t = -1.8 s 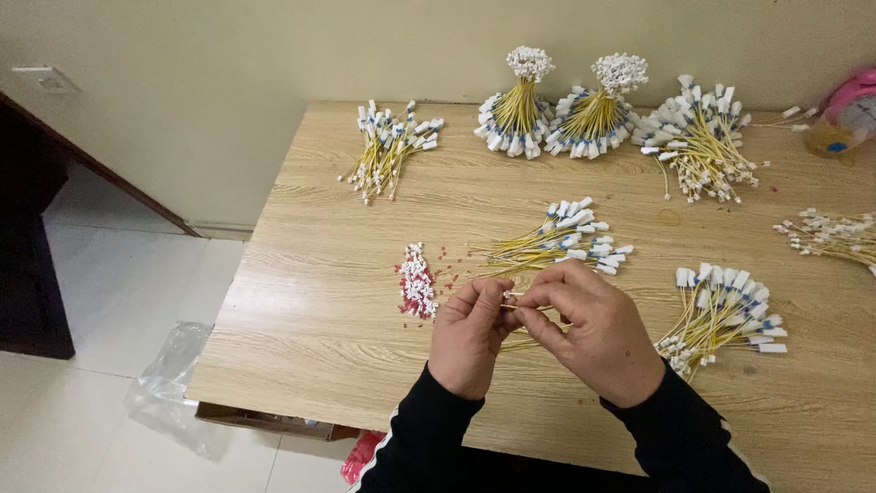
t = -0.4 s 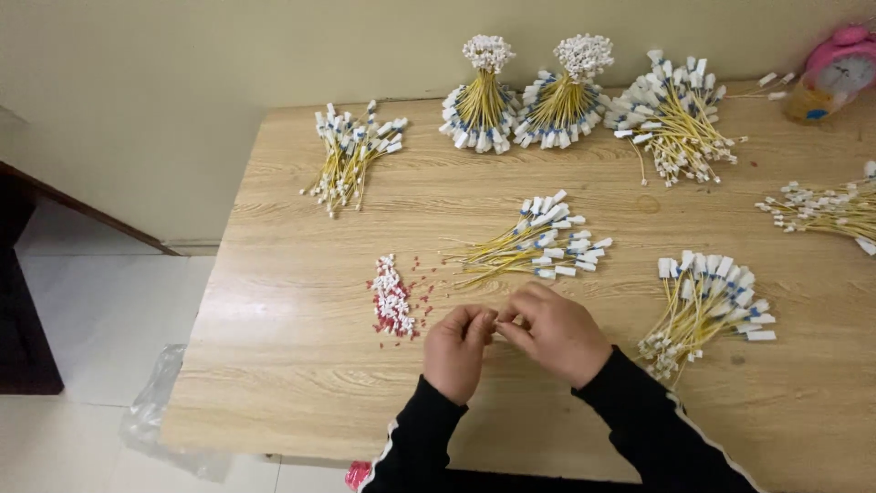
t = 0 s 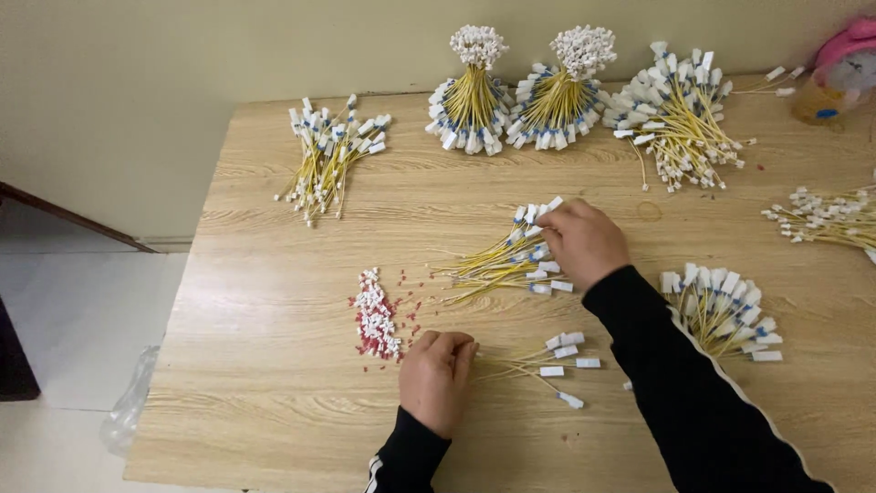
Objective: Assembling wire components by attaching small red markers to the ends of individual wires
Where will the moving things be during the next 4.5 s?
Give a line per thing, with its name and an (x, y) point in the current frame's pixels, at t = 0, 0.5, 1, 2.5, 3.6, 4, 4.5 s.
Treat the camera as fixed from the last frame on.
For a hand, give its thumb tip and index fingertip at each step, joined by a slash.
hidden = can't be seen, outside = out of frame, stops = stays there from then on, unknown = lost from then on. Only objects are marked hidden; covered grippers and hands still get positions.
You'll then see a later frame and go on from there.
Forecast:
yellow wire with white plug: (527, 227) (522, 236) (523, 360) (477, 394) (500, 316) (521, 355) (526, 376)
tiny white connector: hidden hidden hidden hidden hidden (474, 342) (490, 365)
left hand: (471, 343)/(469, 344) (457, 316)/(450, 298) (501, 361)/(505, 363) (471, 401)/(475, 404) (379, 268)/(377, 269) (467, 347)/(465, 334) (481, 374)/(484, 356)
right hand: (544, 230)/(539, 224) (539, 234)/(540, 226) (564, 374)/(557, 374) (484, 398)/(479, 397) (491, 320)/(487, 316) (502, 361)/(499, 362) (515, 393)/(510, 402)

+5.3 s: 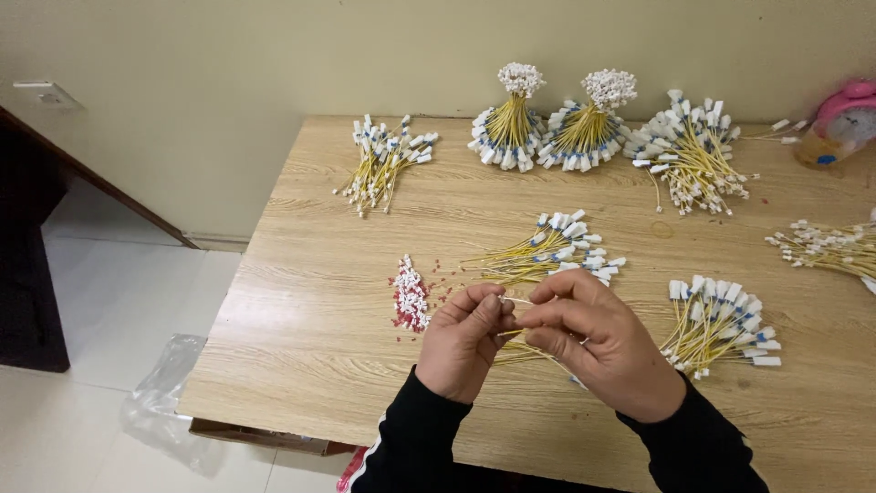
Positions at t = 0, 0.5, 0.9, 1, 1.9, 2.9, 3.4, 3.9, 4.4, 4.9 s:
yellow wire with white plug: hidden hidden hidden hidden hidden (520, 219) (545, 299) (519, 336) (517, 314) (515, 311)
left hand: (494, 301)/(500, 294) (504, 308)/(508, 301) (506, 311)/(509, 301) (507, 311)/(509, 301) (511, 312)/(514, 306) (488, 270)/(483, 254) (534, 305)/(533, 304) (504, 338)/(506, 346) (508, 339)/(501, 342) (421, 275)/(418, 276)
right hand: (533, 335)/(518, 322) (540, 311)/(545, 316) (540, 310)/(543, 317) (540, 311)/(544, 319) (526, 312)/(530, 318) (554, 231)/(555, 226) (575, 309)/(569, 294) (521, 342)/(517, 332) (522, 315)/(522, 324) (517, 316)/(518, 317)

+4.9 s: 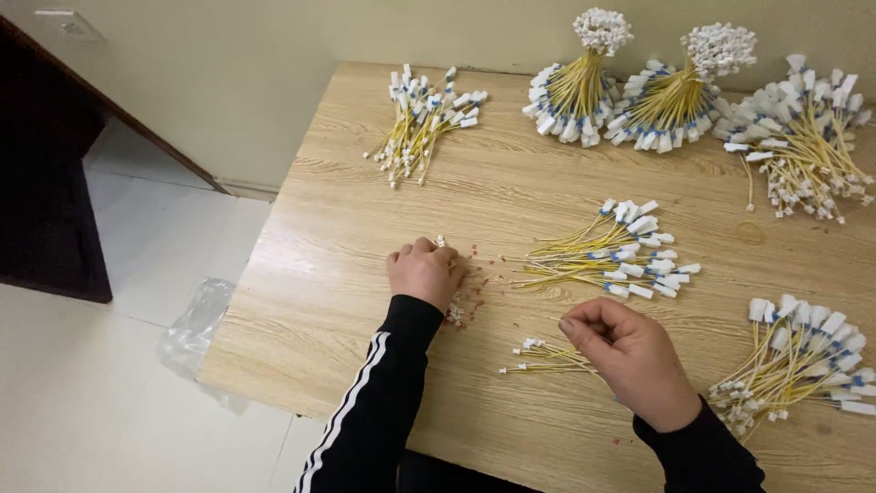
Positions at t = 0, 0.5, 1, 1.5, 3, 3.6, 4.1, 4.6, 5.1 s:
yellow wire with white plug: (564, 322) (583, 317) (608, 363) (615, 383) (602, 372) (605, 370) (558, 341) hidden hidden
tiny white connector: hidden (441, 241) (563, 337) (574, 353) (568, 347) (571, 346) hidden hidden hidden
left hand: (456, 260)/(451, 260) (452, 251)/(442, 253) (555, 346)/(558, 329) (565, 362)/(571, 340) (554, 350)/(563, 337) (559, 350)/(567, 339) (551, 336)/(552, 326) (533, 326)/(530, 322) (545, 302)/(543, 282)
right hand: (566, 328)/(567, 329) (581, 320)/(580, 330) (610, 377)/(606, 388) (622, 389)/(621, 412) (609, 372)/(616, 389) (612, 365)/(619, 381) (568, 352)/(574, 349) (608, 204)/(595, 197) (617, 218)/(616, 205)

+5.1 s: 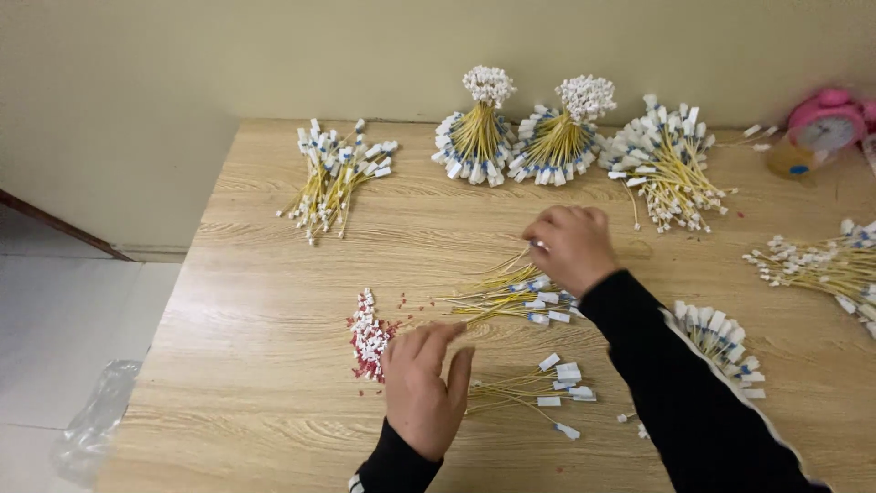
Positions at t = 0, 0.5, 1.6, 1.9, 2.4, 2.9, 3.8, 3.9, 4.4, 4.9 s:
yellow wire with white plug: (512, 262) (537, 381) (488, 370) (488, 351) (497, 342) (518, 386) (522, 405) stops
tiny white connector: hidden hidden hidden hidden hidden (473, 353) (494, 388) stops
left hand: (468, 348)/(464, 329) (530, 385)/(527, 383) (474, 387)/(464, 395) (379, 284)/(359, 281) (362, 287)/(362, 288) (464, 357)/(471, 342) (481, 390)/(490, 382) stops
right hand: (526, 251)/(525, 239) (554, 382)/(548, 368) (493, 365)/(494, 372) (490, 358)/(489, 355) (495, 348)/(492, 344) (514, 391)/(513, 394) (525, 416)/(525, 423) (524, 417)/(526, 427) (527, 414)/(526, 425) (511, 411)/(517, 422)

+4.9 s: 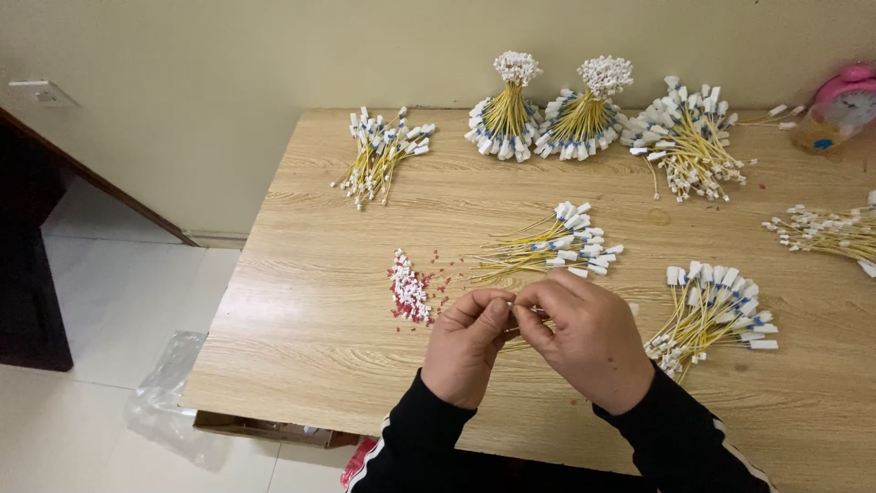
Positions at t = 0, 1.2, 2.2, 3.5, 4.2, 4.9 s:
yellow wire with white plug: (528, 310) (523, 293) (537, 320) hidden hidden hidden
yellow wire with white plug: hidden hidden hidden (533, 264) (531, 292) (521, 292)
left hand: (502, 306)/(508, 301) (499, 296)/(501, 289) (504, 308)/(509, 310) (528, 269)/(521, 270) (521, 302)/(532, 311) (483, 307)/(484, 309)
right hand: (520, 304)/(526, 312) (530, 291)/(533, 291) (552, 244)/(553, 246) (542, 269)/(541, 263) (554, 303)/(546, 287) (566, 292)/(560, 265)

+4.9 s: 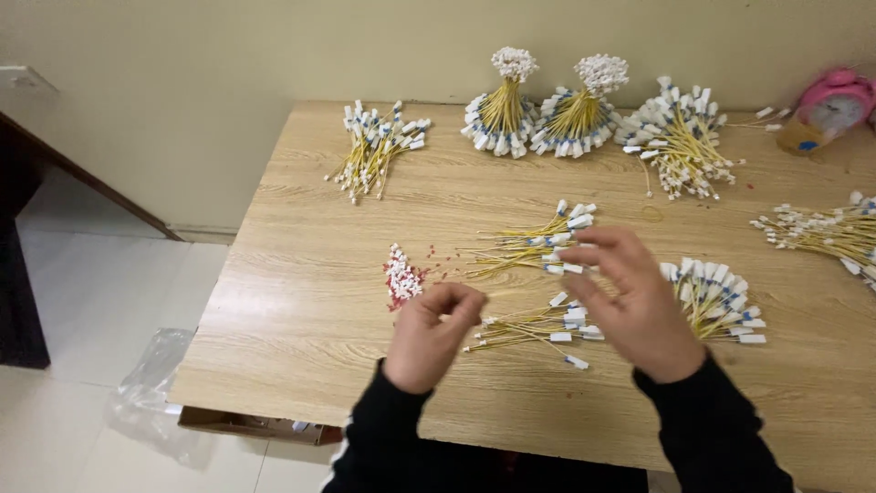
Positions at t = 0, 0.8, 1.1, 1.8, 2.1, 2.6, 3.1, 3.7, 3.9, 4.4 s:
yellow wire with white plug: (520, 283) (518, 264) (512, 273) (514, 277) (528, 288) (530, 292) (513, 293) (515, 293) stops
tiny white connector: hidden hidden hidden (478, 267) (495, 284) (503, 289) stops
left hand: (482, 299)/(483, 301) (426, 249)/(425, 252) (409, 258)/(405, 253) (476, 274)/(469, 265) (489, 291)/(489, 276) (496, 298)/(498, 281) stops
right hand: (566, 283)/(559, 257) (518, 268)/(517, 273) (515, 277)/(512, 281) (511, 280)/(508, 280) (522, 290)/(519, 290) (526, 288)/(525, 295) (511, 297)/(506, 288) (518, 293)/(526, 301) (521, 294)/(528, 297) (523, 288)/(530, 293)

